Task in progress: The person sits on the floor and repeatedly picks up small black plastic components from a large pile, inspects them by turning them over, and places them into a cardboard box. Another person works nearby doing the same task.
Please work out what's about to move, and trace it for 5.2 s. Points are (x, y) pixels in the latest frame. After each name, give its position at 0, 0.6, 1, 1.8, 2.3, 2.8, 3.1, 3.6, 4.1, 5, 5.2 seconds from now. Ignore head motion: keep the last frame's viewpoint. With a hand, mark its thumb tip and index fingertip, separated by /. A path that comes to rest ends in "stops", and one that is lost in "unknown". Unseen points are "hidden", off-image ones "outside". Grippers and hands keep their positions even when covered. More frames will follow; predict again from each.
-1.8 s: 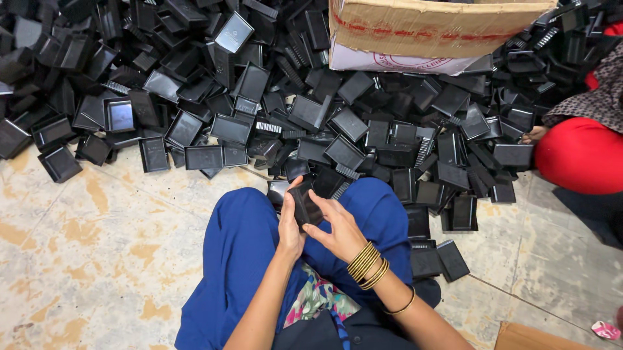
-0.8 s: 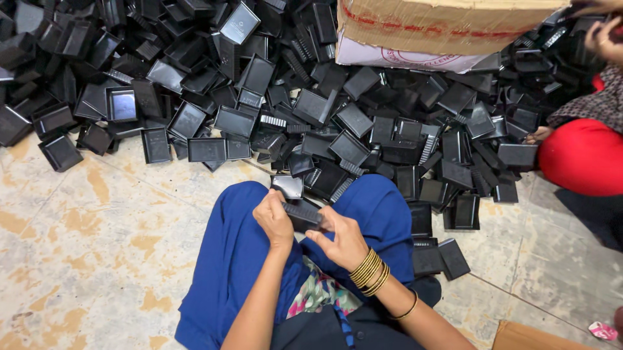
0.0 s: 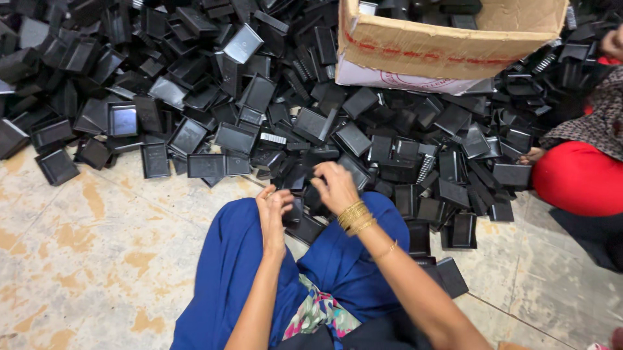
black plastic case half: hidden hidden hidden (309, 174) (296, 193) (292, 205) (294, 209) (284, 232) (357, 105) hidden hidden
black plastic case half: hidden hidden (350, 145) (332, 169) (310, 202) (300, 205) (301, 212) (287, 234) (360, 107) hidden hidden
black plastic case half: hidden hidden hidden hidden hidden hidden hidden hidden hidden (280, 203) (263, 202)
left hand: (273, 195)/(275, 190) (286, 196)/(290, 182) (296, 193)/(303, 186) (299, 187)/(300, 175) (298, 186)/(300, 175) (278, 194)/(294, 180) (277, 197)/(292, 182) (244, 205)/(270, 225) (234, 207)/(253, 190) (275, 189)/(276, 182) (251, 194)/(251, 183)
right hand: (312, 185)/(315, 178) (332, 184)/(348, 148) (346, 172)/(350, 144) (321, 180)/(333, 164) (306, 218)/(312, 201) (297, 229)/(310, 189) (294, 233)/(303, 192) (292, 252)/(290, 227) (360, 141)/(361, 127) (296, 200)/(294, 196) (288, 218)/(286, 202)

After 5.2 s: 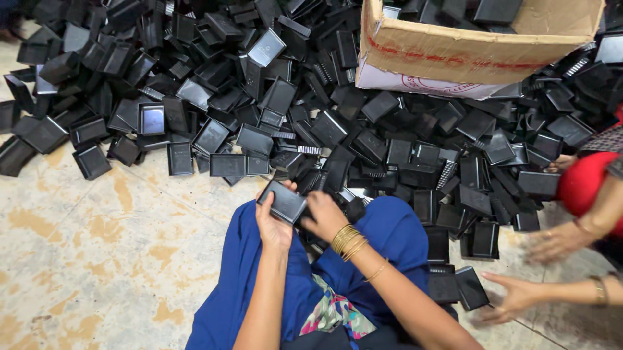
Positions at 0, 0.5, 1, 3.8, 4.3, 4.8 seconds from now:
black plastic case half: (282, 201) (287, 201) (305, 206) hidden hidden hidden
black plastic case half: hidden (364, 223) (387, 237) hidden hidden hidden
left hand: (271, 193)/(271, 182) (265, 192)/(283, 174) (286, 192)/(303, 176) unknown
right hand: (305, 219)/(304, 202) (382, 211)/(375, 211) (394, 254)/(391, 222) (331, 248)/(313, 213) (400, 165)/(422, 143) (335, 173)/(341, 158)

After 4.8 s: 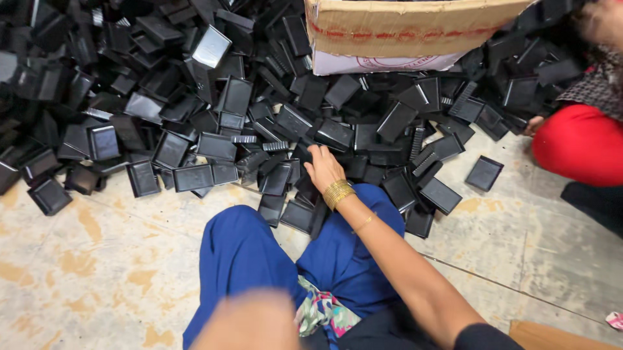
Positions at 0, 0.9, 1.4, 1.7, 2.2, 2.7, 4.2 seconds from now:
black plastic case half: hidden (278, 209) (304, 214) (305, 212) (308, 203) (304, 203) (311, 241)
black plastic case half: (305, 156) (363, 197) (322, 230) (329, 224) (317, 210) (311, 213) (314, 243)
left hand: outside (270, 224)/(272, 208) (290, 199)/(301, 176) (292, 214)/(296, 184) (297, 183)/(293, 173) (294, 175)/(290, 165) (278, 203)/(296, 226)
right hand: (308, 166)/(311, 151) (360, 220)/(370, 199) (327, 258)/(325, 231) (332, 252)/(337, 222) (333, 247)/(348, 198) (329, 244)/(338, 198) (317, 264)/(321, 248)

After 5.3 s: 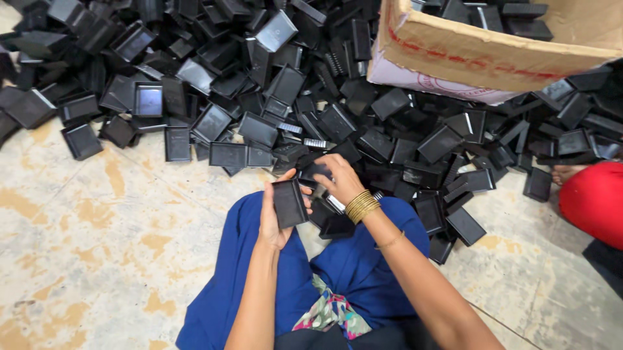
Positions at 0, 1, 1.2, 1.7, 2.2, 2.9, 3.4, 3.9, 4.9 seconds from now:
black plastic case half: (289, 202) (282, 202) (282, 203) (300, 207) (323, 213) (322, 221) (316, 228) outside outside
black plastic case half: hidden (316, 213) (324, 213) (378, 234) (339, 207) (325, 223) (319, 229) outside outside
black plastic case half: hidden hidden hidden hidden hidden hidden hidden (236, 148) (223, 159)
left hand: (269, 181)/(295, 169) (250, 184)/(279, 171) (251, 184)/(280, 172) (274, 185)/(296, 174) (302, 191)/(320, 183) (285, 191)/(303, 191) (274, 190)/(301, 209) (243, 130)/(220, 126) (238, 168)/(238, 153)
right hand: (315, 184)/(315, 168) (316, 232)/(317, 219) (326, 221)/(331, 217) (374, 246)/(386, 224) (327, 224)/(342, 186) (324, 234)/(326, 210) (321, 238)/(328, 223) (372, 183)/(364, 168) (392, 249)/(404, 230)

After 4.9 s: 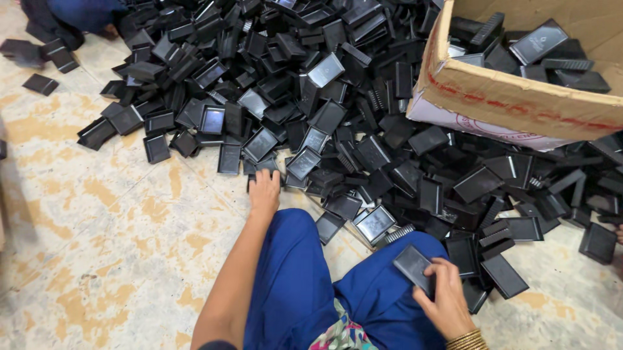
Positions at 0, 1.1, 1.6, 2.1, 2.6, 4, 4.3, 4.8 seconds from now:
black plastic case half: (263, 177) (339, 247) (347, 252) (333, 266) (369, 206) hidden hidden hidden
black plastic case half: (416, 269) (356, 251) (352, 256) (334, 268) (372, 208) hidden hidden hidden
black plastic case half: hidden hidden hidden hidden hidden (340, 252) (333, 238) (334, 233)
left hand: (275, 187)/(277, 173) (327, 235)/(338, 214) (329, 240)/(345, 218) (306, 225)/(321, 252) (293, 222)/(316, 221) (331, 220)/(350, 228) (319, 214)/(339, 217) (317, 210)/(342, 208)
right hand: (416, 288)/(430, 270) (352, 277)/(367, 244) (344, 284)/(360, 244) (341, 292)/(347, 271) (378, 231)/(384, 226) (339, 249)/(340, 230) (382, 210)/(388, 192) (465, 162)/(476, 159)

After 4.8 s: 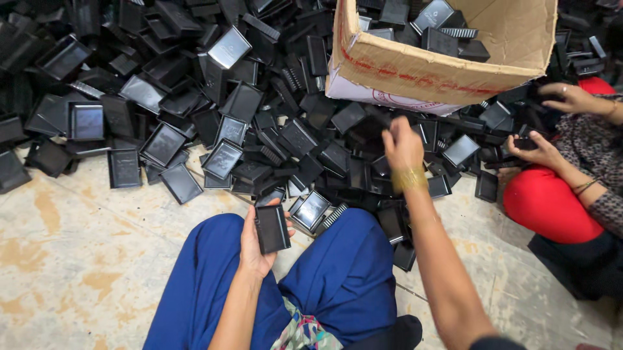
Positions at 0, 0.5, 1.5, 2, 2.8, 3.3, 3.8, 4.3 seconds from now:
black plastic case half: (273, 227) (284, 233) (293, 235) (283, 257) hidden hidden hidden hidden
black plastic case half: (371, 133) (358, 242) (299, 237) (286, 259) hidden hidden hidden hidden
black plastic case half: hidden hidden hidden hidden hidden (269, 211) (291, 232) (304, 239)
black plastic case half: hidden hidden hidden hidden hidden (301, 223) (360, 247) (313, 234)
left hand: (250, 207)/(277, 199) (265, 212)/(290, 202) (277, 221)/(292, 203) (252, 223)/(269, 237) (245, 209)/(263, 208) (278, 210)/(263, 194) (270, 216)/(289, 202) (288, 221)/(303, 206)
right hand: (385, 133)/(394, 129) (366, 264)/(375, 243) (294, 261)/(305, 220) (290, 279)/(295, 255) (308, 143)/(319, 123) (305, 238)/(299, 218) (346, 275)/(368, 250) (309, 258)/(324, 217)

